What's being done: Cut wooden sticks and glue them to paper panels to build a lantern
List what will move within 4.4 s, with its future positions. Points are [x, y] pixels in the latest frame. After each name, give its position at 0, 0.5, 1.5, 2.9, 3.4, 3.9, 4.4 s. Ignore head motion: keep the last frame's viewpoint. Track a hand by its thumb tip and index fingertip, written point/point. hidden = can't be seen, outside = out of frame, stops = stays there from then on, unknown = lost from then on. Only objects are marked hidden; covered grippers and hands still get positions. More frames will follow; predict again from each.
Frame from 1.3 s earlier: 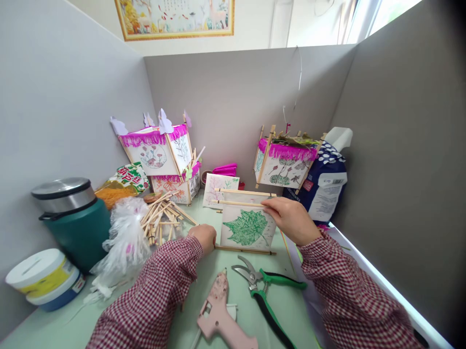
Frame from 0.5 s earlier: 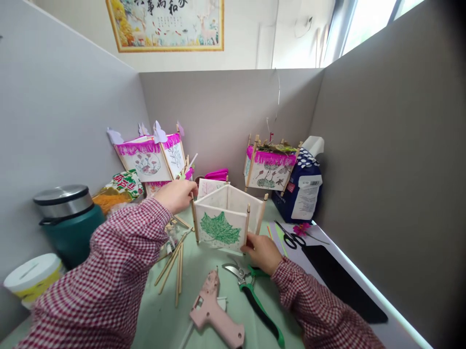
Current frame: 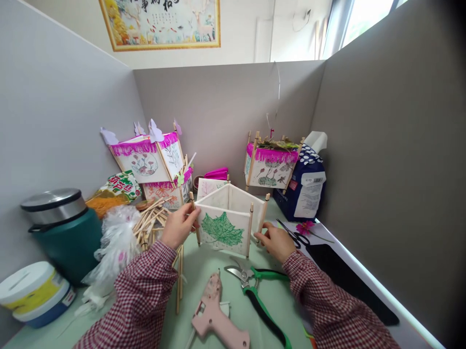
three-panel lantern frame with green leaf drawing: [229, 219] [229, 218] [227, 219] [228, 213] [227, 212] [225, 209] [224, 207]
left hand: [201, 211]/[201, 212] [200, 217]/[201, 216] [195, 224]/[197, 223] [194, 206]/[194, 205] [232, 241]/[216, 242] [201, 242]/[197, 247] [199, 243]/[195, 245]
right hand: [258, 232]/[261, 231] [250, 238]/[248, 237] [249, 246]/[250, 247] [252, 238]/[256, 239] [247, 238]/[253, 241] [250, 238]/[256, 243] [249, 239]/[255, 245]

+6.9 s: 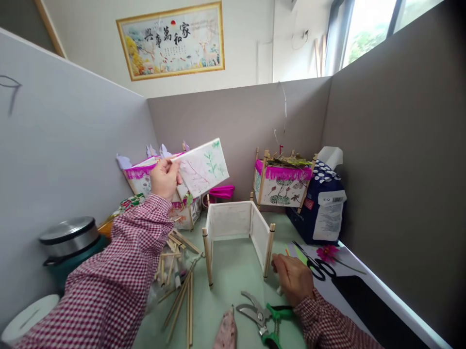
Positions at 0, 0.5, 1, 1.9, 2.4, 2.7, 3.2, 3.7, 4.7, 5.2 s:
paper panel with pink and green branch drawings: [199, 170] [236, 254] [246, 258] [242, 256] stops
left hand: [181, 162]/[180, 162] [202, 232]/[205, 230] unknown
right hand: [276, 257]/[276, 270] [289, 261]/[278, 254] [267, 268]/[271, 276] [265, 266]/[263, 267] [263, 266]/[262, 266] [265, 264]/[267, 271] [265, 267]/[267, 267] [266, 266]/[266, 269] [263, 266]/[265, 270] [262, 265]/[267, 269]

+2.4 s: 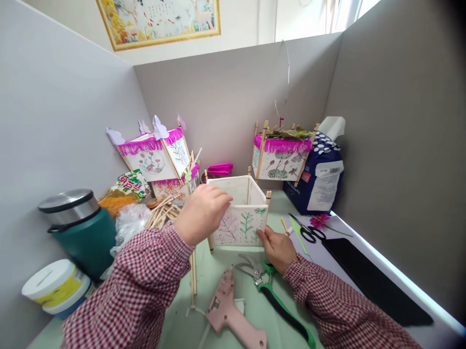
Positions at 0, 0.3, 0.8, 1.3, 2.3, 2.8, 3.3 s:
left hand: [229, 204]/[233, 201] [246, 208]/[247, 208] [246, 204]/[246, 202] [244, 201]/[246, 200] [246, 204]/[245, 206] stops

